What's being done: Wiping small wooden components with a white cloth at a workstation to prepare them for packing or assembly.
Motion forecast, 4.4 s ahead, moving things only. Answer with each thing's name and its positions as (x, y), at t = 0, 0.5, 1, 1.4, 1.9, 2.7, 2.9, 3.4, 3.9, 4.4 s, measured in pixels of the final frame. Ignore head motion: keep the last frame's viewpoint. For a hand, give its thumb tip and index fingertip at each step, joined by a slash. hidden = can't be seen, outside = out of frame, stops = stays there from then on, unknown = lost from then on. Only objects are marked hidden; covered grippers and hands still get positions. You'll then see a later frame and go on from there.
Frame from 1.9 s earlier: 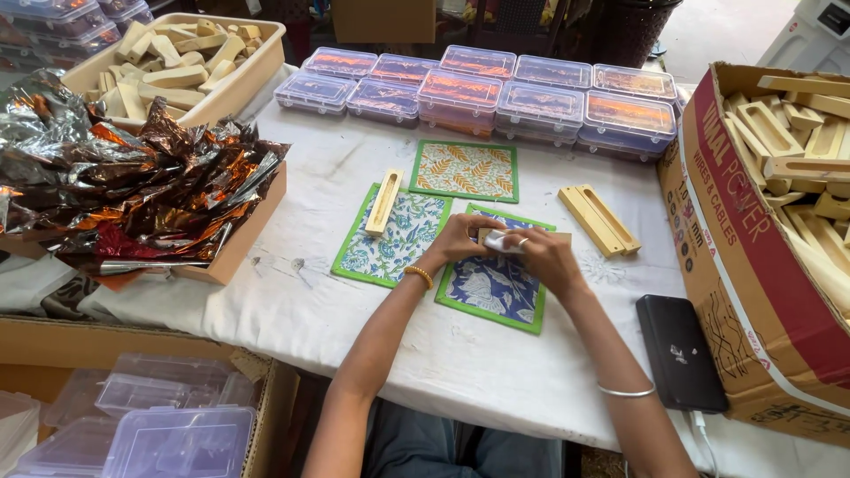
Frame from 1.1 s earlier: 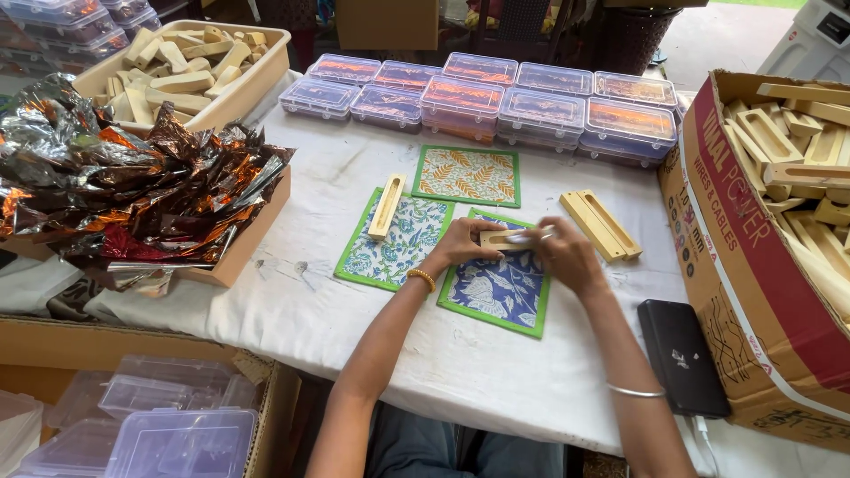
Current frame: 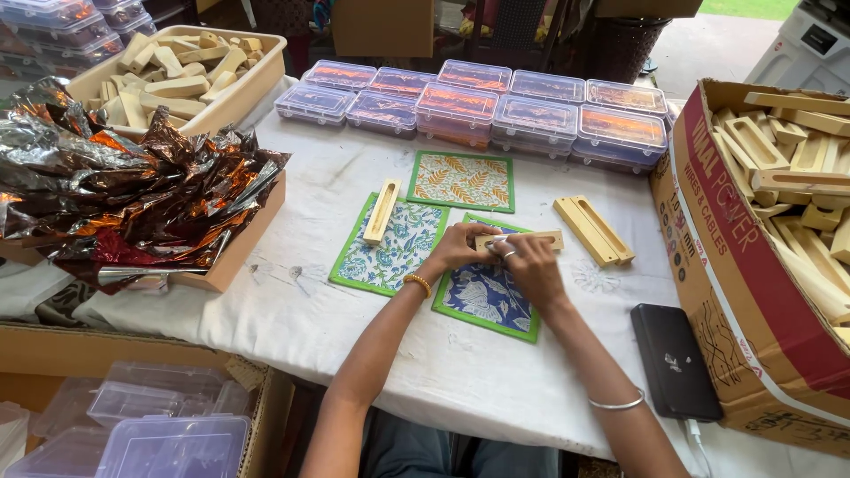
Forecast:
white cloth: (499, 247) (516, 245) (540, 238) (514, 242) (496, 245) (540, 234) (524, 238) (537, 235) (527, 237) (508, 240)
right hand: (509, 252)/(503, 243) (523, 244)/(519, 238) (544, 243)/(541, 235) (523, 245)/(515, 239) (508, 251)/(499, 241) (546, 237)/(540, 232) (532, 242)/(527, 233) (545, 237)/(541, 231) (535, 239)/(528, 232) (525, 243)/(516, 233)

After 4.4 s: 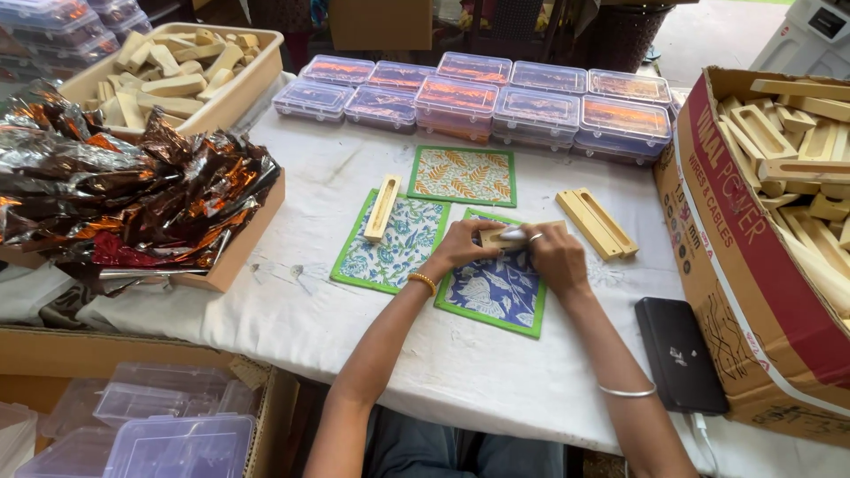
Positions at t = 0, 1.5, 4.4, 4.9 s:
white cloth: (513, 235) (514, 218) (520, 224) (534, 229)
left hand: (499, 256)/(505, 229) (501, 235)/(490, 204) unknown
right hand: (529, 238)/(521, 228) (502, 248)/(525, 212) (526, 241)/(517, 223) (525, 244)/(524, 225)

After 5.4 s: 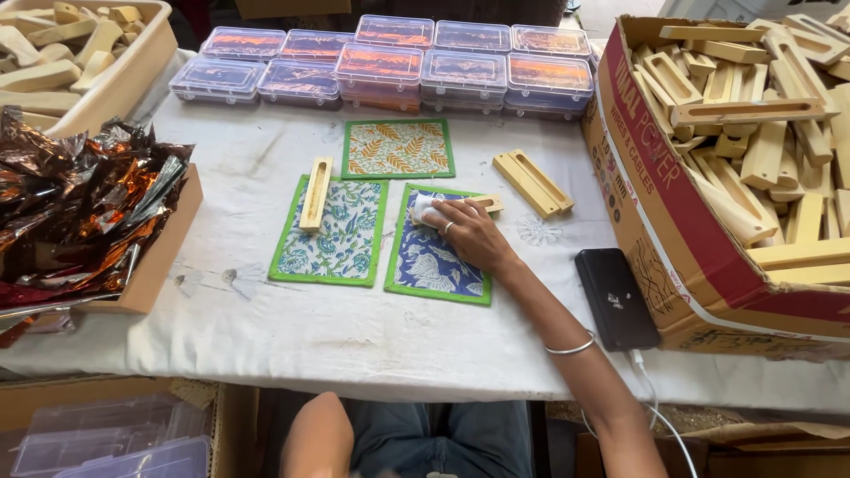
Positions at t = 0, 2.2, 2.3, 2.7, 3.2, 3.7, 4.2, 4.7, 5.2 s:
slotted wooden block: (462, 208) (468, 208) (469, 208) (470, 207) (444, 209) (462, 207) (469, 209) (458, 198) (458, 198)
white cloth: (426, 210) (430, 212) (431, 210) (442, 205) (454, 198) (447, 201) (440, 204) (444, 196) (442, 188)
right hand: (443, 228)/(425, 212) (451, 229)/(430, 214) (452, 228)/(431, 214) (449, 235)/(441, 216) (462, 214)/(451, 195) (457, 213)/(452, 206) (453, 216)/(447, 212) (455, 214)/(447, 204) (441, 220)/(438, 187)

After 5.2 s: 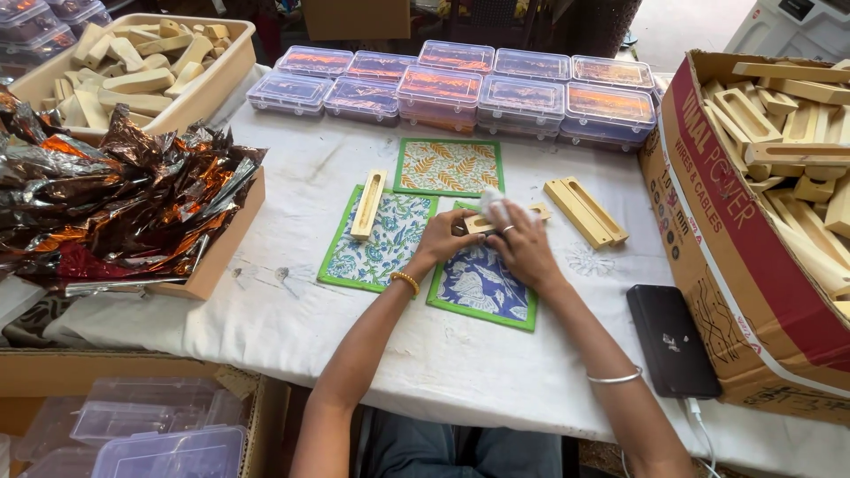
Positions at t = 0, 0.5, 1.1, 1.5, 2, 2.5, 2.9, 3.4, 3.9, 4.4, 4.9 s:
slotted wooden block: (507, 218) (493, 209) (500, 212) (502, 221) (494, 220) (492, 219) (504, 221) (489, 219) (492, 221) (503, 223) (495, 222)
white cloth: (493, 207) (497, 198) (474, 204) (457, 219) (491, 212) (502, 211) (464, 221) (514, 206) (505, 211) (467, 224) (513, 207)
left hand: (480, 239)/(474, 219) (477, 220)/(470, 202) (470, 220)/(465, 204) (468, 235)/(459, 191) (470, 231)/(457, 184) (464, 230)/(458, 188) (472, 231)/(469, 192) (464, 232)/(461, 199) (470, 237)/(467, 202) stops
right hand: (490, 238)/(489, 206) (493, 220)/(496, 197) (487, 225)/(482, 204) (473, 233)/(459, 212) (505, 219)/(494, 206) (513, 219)/(499, 206) (476, 231)/(464, 213) (521, 214)/(512, 200) (514, 216)/(501, 206) (478, 237)/(466, 220) (522, 212)/(510, 202)

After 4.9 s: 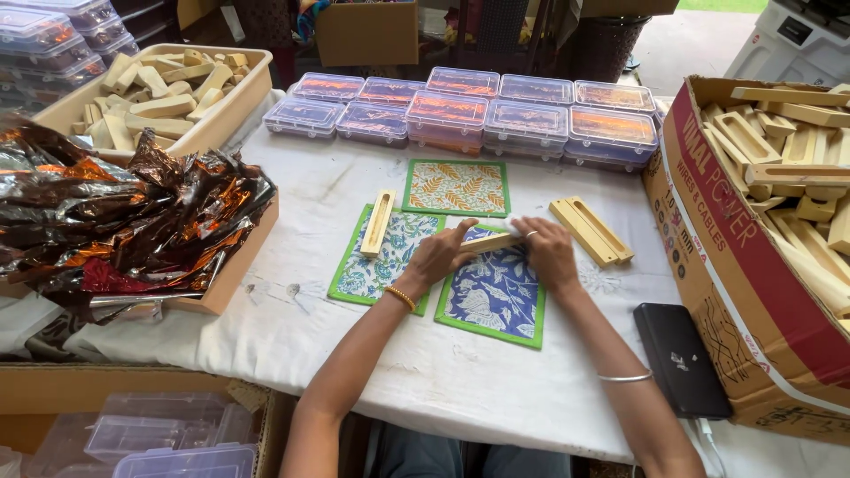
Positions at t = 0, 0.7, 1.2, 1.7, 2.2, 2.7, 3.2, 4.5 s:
white cloth: (515, 227) (516, 226) (524, 227) (522, 220) (519, 225) (524, 223) (520, 226) (485, 235)
left hand: (478, 259)/(474, 222) (478, 259)/(476, 225) (481, 257)/(479, 224) (482, 250)/(467, 247) (483, 251)/(469, 248) (486, 251)/(480, 268) (484, 251)/(468, 247) (474, 237)/(473, 259)
right hand: (525, 232)/(513, 222) (525, 231)/(514, 220) (528, 234)/(518, 220) (526, 221)/(524, 207) (533, 221)/(523, 227) (537, 221)/(530, 218) (538, 219)/(521, 240) (494, 233)/(469, 237)

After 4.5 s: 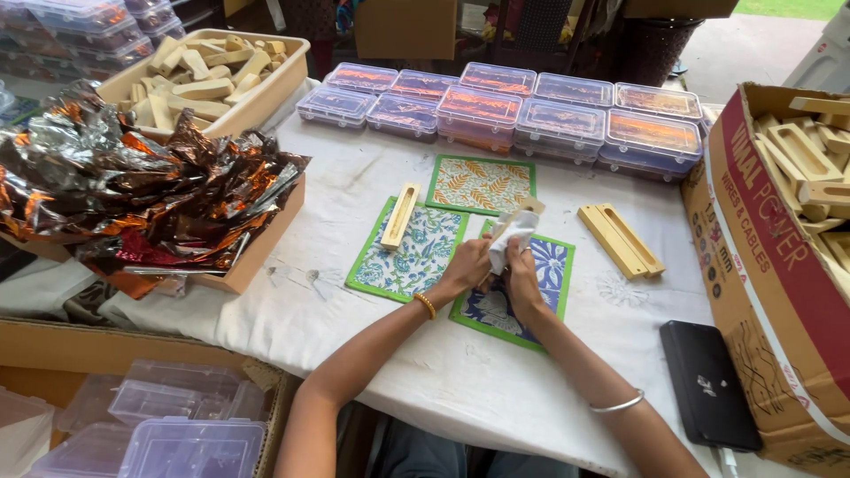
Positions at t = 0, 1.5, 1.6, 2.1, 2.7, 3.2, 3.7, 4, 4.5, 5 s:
slotted wooden block: (511, 232) (535, 241) (536, 234) (541, 221) (543, 229) (545, 259) (560, 258) (550, 235) (554, 263) (551, 244)
white cloth: (509, 238) (580, 219) (555, 222) (532, 242) (531, 250) (588, 242) (615, 234) (545, 249) (603, 232) (559, 243)
left hand: (497, 239)/(495, 261) (505, 242)/(499, 272) (505, 242)/(503, 272) (509, 253)/(505, 284) (518, 269)/(512, 293) (523, 272)/(517, 298) (526, 283)/(522, 297) (522, 282)/(522, 296) (526, 293)/(527, 304) (522, 277)/(523, 296)
right hand: (518, 237)/(492, 239) (576, 218)/(557, 211) (553, 223)/(534, 221) (530, 231)/(514, 233) (531, 230)/(521, 237) (586, 214)/(576, 219) (615, 209)/(608, 216) (543, 232)/(540, 229) (595, 213)/(588, 215) (542, 229)/(538, 234)

